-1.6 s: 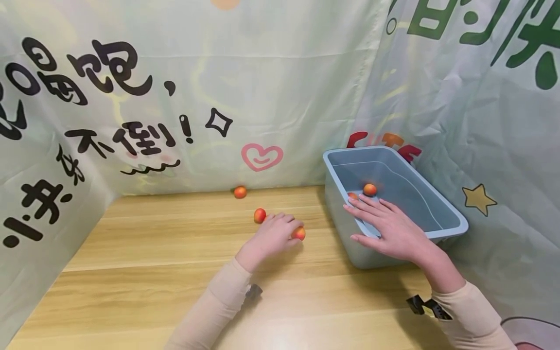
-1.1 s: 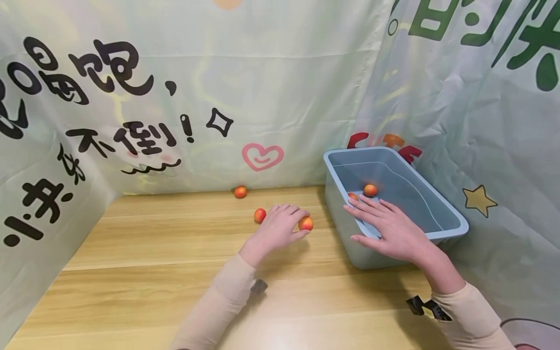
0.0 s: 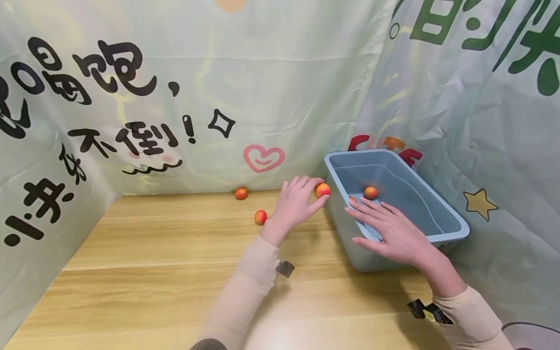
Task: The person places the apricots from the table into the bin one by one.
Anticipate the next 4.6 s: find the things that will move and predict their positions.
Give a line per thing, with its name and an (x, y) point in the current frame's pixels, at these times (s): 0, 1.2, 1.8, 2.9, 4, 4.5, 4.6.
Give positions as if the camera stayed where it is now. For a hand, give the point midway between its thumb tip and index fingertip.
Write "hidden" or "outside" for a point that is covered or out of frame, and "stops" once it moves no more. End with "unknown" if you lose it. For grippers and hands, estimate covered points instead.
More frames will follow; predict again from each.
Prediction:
red-orange apricot: (323, 192) (344, 180) (375, 231) hidden hidden hidden hidden
left hand: (330, 190) (353, 178) (349, 183) (327, 201) (298, 227) (292, 230) (291, 230)

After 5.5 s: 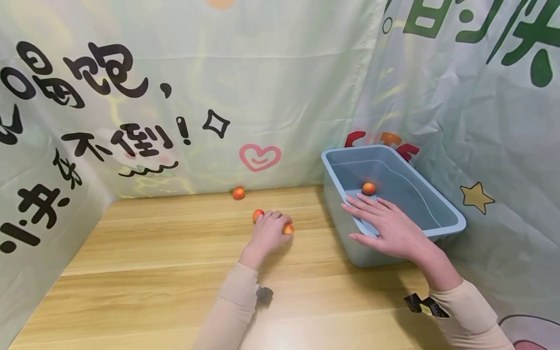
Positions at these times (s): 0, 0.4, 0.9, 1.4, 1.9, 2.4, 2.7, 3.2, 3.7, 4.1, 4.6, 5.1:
red-yellow apricot: (287, 228) (293, 223) (296, 215) (306, 204) (318, 192) (326, 181) (332, 177) (338, 177) (340, 178) hidden hidden hidden
left hand: (296, 229) (303, 224) (306, 215) (316, 204) (328, 191) (337, 179) (342, 176) (347, 176) (350, 176) (349, 178) (339, 188) (326, 200)

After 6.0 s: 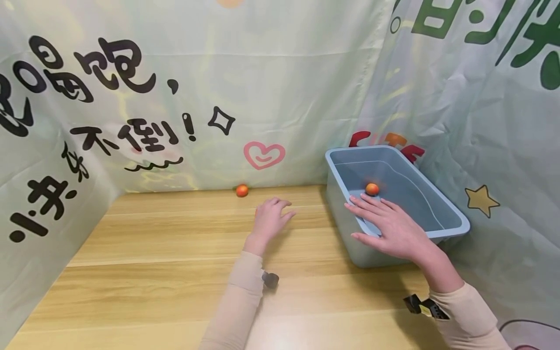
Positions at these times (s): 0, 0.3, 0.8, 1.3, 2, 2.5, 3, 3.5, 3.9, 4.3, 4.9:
orange apricot: (272, 221) (272, 221) (272, 221) (279, 222) (288, 215) (298, 209) (308, 204) (314, 197) (320, 188) (327, 179) (341, 172)
left hand: (298, 209) (289, 212) (284, 220) (288, 223) (298, 215) (309, 209) (319, 203) (325, 196) (330, 187) (338, 178) (350, 173)

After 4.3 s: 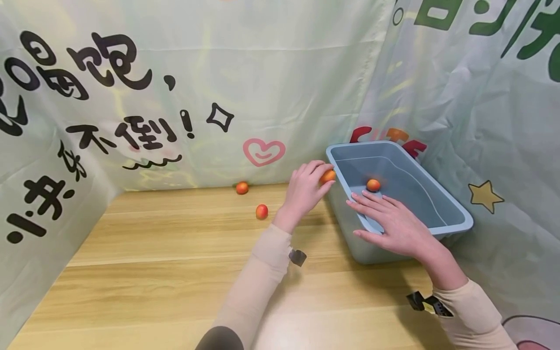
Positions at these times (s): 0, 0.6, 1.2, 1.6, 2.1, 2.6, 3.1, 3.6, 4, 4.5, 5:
orange apricot: (328, 176) (342, 169) (351, 174) (354, 182) (379, 226) hidden hidden hidden hidden hidden hidden
left hand: (339, 175) (352, 170) (360, 175) (362, 179) (353, 184) (341, 192) (325, 202) (302, 200) (287, 202) (276, 211) (273, 211)

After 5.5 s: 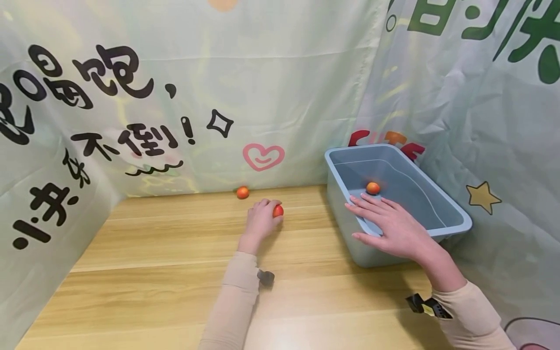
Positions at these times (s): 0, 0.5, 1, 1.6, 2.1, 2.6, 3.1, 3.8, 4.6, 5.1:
red apricot: (277, 211) (291, 204) (307, 197) (326, 179) (344, 173) (350, 176) hidden hidden hidden hidden
left hand: (286, 210) (301, 203) (316, 198) (336, 178) (353, 173) (360, 175) (356, 178) (317, 184) (267, 193) (255, 195)

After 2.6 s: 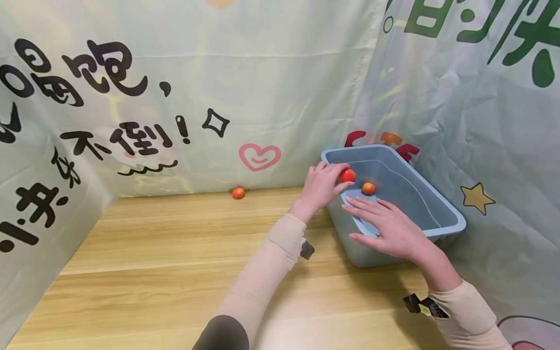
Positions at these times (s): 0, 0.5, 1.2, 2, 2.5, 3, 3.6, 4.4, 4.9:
orange-red apricot: (238, 193) (238, 193) (238, 193) (238, 193) (238, 193) (238, 193) (240, 193) (241, 200) (248, 202)
left hand: (357, 175) (353, 178) (313, 184) (264, 193) (251, 195) (248, 195) (247, 194) (248, 198) (254, 201)

